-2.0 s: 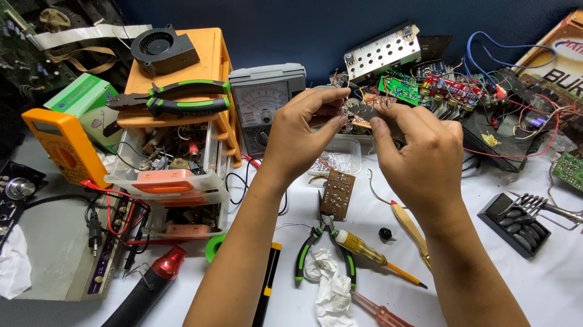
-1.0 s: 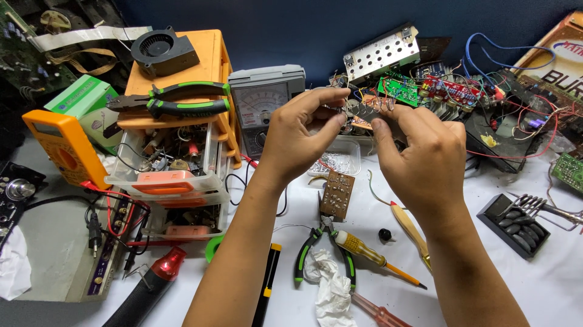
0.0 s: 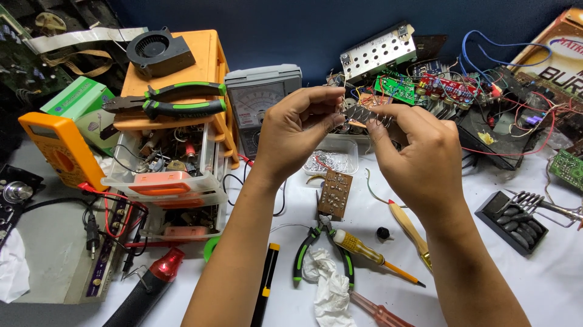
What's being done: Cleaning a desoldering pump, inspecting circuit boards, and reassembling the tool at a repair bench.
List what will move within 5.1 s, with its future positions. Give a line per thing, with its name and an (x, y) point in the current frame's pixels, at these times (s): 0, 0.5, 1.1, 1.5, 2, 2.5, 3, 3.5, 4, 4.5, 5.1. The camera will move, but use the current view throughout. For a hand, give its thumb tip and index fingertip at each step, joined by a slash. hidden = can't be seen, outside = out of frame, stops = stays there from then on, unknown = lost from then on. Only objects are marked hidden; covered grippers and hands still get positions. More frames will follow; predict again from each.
grey metal cutter blade: (375, 119) (376, 117) (378, 114) (378, 115) (393, 109) (397, 106) (371, 124) (369, 122) (385, 117) (398, 109) (395, 116)
thin metal coil spring: (364, 114) (359, 110) (346, 107) (342, 105) (325, 100) (324, 99) (330, 100) (332, 104) (344, 111) (327, 117) (337, 118)
left hand: (343, 117)/(341, 88) (341, 111)/(341, 89) (339, 104)/(336, 87) (337, 102)/(333, 83) (323, 105)/(323, 81) (323, 111)/(326, 80) (334, 116)/(324, 72) (342, 103)/(340, 87) (343, 112)/(354, 94) (324, 102)/(337, 93) (335, 113)/(343, 100)
right hand: (374, 121)/(372, 110) (374, 116)/(373, 107) (378, 113)/(374, 104) (379, 117)/(376, 110) (395, 111)/(398, 111) (401, 105)/(400, 108) (366, 115)/(366, 114) (365, 116)/(368, 112) (381, 113)/(381, 106) (401, 107)/(401, 99) (394, 112)/(389, 109)

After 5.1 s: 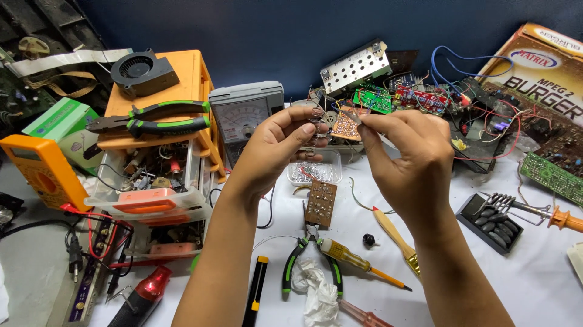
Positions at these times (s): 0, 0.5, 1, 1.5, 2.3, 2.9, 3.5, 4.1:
grey metal cutter blade: (366, 127) (364, 129) (370, 131) (358, 130) (361, 133) (355, 137) (358, 136) (371, 131)
thin metal coil spring: (315, 130) (318, 136) (319, 132) (318, 132) (304, 138) (305, 132) (308, 131) (308, 128)
left hand: (312, 125)/(320, 113) (315, 130)/(327, 120) (313, 128)/(324, 118) (314, 129)/(326, 122) (321, 138)/(321, 136) (320, 142)/(323, 123) (320, 139)/(325, 123) (312, 128)/(318, 125)
right hand: (365, 123)/(360, 121) (360, 127)/(356, 123) (368, 127)/(355, 123) (359, 128)/(353, 131) (353, 129)/(346, 133) (353, 132)/(350, 136) (357, 134)/(352, 133) (365, 125)/(364, 124)

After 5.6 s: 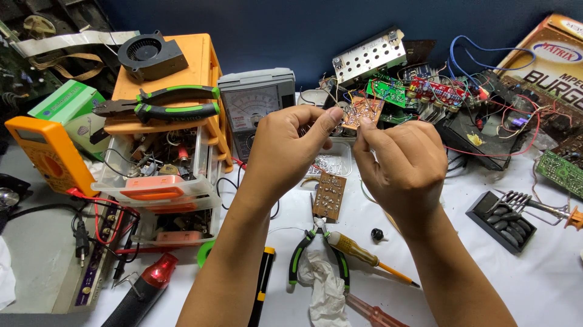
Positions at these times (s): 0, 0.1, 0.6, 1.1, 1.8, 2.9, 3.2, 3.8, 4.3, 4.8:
grey metal cutter blade: (360, 123) (360, 123) (358, 125) (364, 124) (362, 122) (390, 131) (381, 111) (415, 86) (421, 93) (422, 94)
thin metal coil spring: (335, 116) (335, 116) (321, 121) (331, 113) (323, 114) (323, 108) (320, 98) (337, 114) (356, 123) (358, 128)
left hand: (339, 111)/(336, 138) (340, 113)/(339, 131) (342, 124)/(335, 111) (337, 119)/(331, 101) (336, 120)/(335, 101) (333, 113)/(335, 101) (323, 106)/(321, 75) (348, 122)/(350, 108) (363, 132)/(364, 119) (360, 139)/(369, 129)
right hand: (364, 119)/(366, 135) (363, 120)/(366, 137) (363, 121)/(365, 134) (366, 121)/(367, 126) (367, 121)/(365, 122) (380, 112)/(378, 114) (377, 108)/(379, 111) (396, 107)/(400, 96) (396, 104)/(396, 103) (396, 106)/(395, 103)

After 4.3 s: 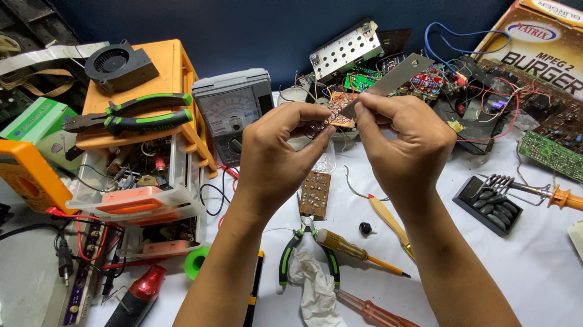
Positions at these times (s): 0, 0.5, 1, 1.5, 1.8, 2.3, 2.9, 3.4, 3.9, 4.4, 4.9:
grey metal cutter blade: (385, 85) (386, 87) (386, 89) (394, 87) (395, 87) (394, 90) (411, 87) (409, 79) (410, 79) stops
thin metal coil spring: (323, 121) (326, 126) (316, 125) (314, 126) (321, 124) (323, 131) (320, 128) (301, 119) (309, 116) (304, 105) (314, 114)
left hand: (332, 129)/(330, 115) (330, 136)/(337, 126) (325, 130)/(330, 121) (321, 130)/(327, 123) (321, 133)/(332, 125) (338, 136)/(344, 128) (326, 131)/(344, 99) (320, 122)/(314, 81) (326, 124)/(318, 83) (316, 113)/(318, 85) (312, 114)/(312, 87)
right hand: (362, 98)/(361, 97) (362, 101)/(361, 98) (362, 102)/(362, 101) (366, 100)/(368, 100) (367, 99)/(369, 99) (367, 99)/(369, 101) (380, 96)/(383, 97) (381, 96)/(389, 86) (384, 93)/(391, 87) (385, 94)/(396, 86) (384, 98)/(397, 91)

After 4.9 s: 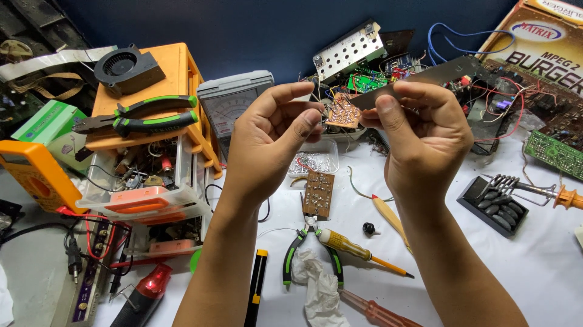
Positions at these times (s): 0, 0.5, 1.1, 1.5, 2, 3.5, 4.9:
grey metal cutter blade: (413, 83) (418, 89) (408, 91) (406, 91) (399, 95) (373, 129) (367, 109)
thin metal coil spring: (314, 115) (303, 99) (286, 87) (289, 92) (292, 95) (269, 98) (292, 109)
left hand: (312, 116)/(313, 89) (291, 101)/(300, 86) (285, 99)/(296, 76) (291, 102)/(292, 71) (293, 102)/(275, 79) (284, 96)/(278, 98) (310, 111)/(302, 106)
right hand: (384, 99)/(396, 92) (386, 105)/(399, 99) (374, 109)/(387, 102) (373, 111)/(384, 102) (364, 115)/(375, 104) (349, 114)/(349, 110) (358, 107)/(359, 104)

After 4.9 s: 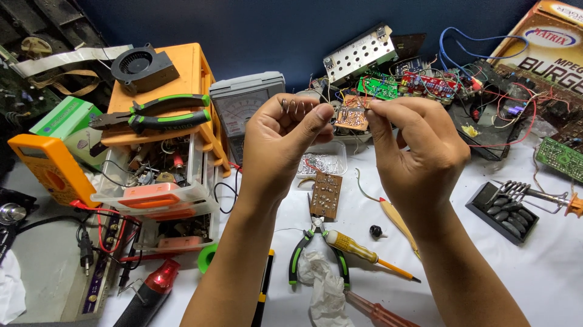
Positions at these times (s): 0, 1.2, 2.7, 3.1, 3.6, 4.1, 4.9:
grey metal cutter blade: (383, 110) (383, 113) (384, 105) (386, 107) (390, 146) (388, 225) (388, 225)
thin metal coil spring: (308, 109) (306, 111) (303, 112) (300, 111) (312, 127) (314, 157) (316, 144)
left hand: (325, 111)/(318, 106) (322, 118)/(315, 104) (315, 105)/(316, 107) (316, 107)/(309, 102) (306, 133)/(311, 126) (309, 161)/(320, 144) (300, 128)/(306, 119)
right hand: (373, 108)/(375, 105) (372, 105)/(372, 101) (386, 101)/(385, 102) (382, 103)/(380, 103) (382, 145)/(377, 137) (380, 197)/(385, 195) (332, 148)/(328, 141)

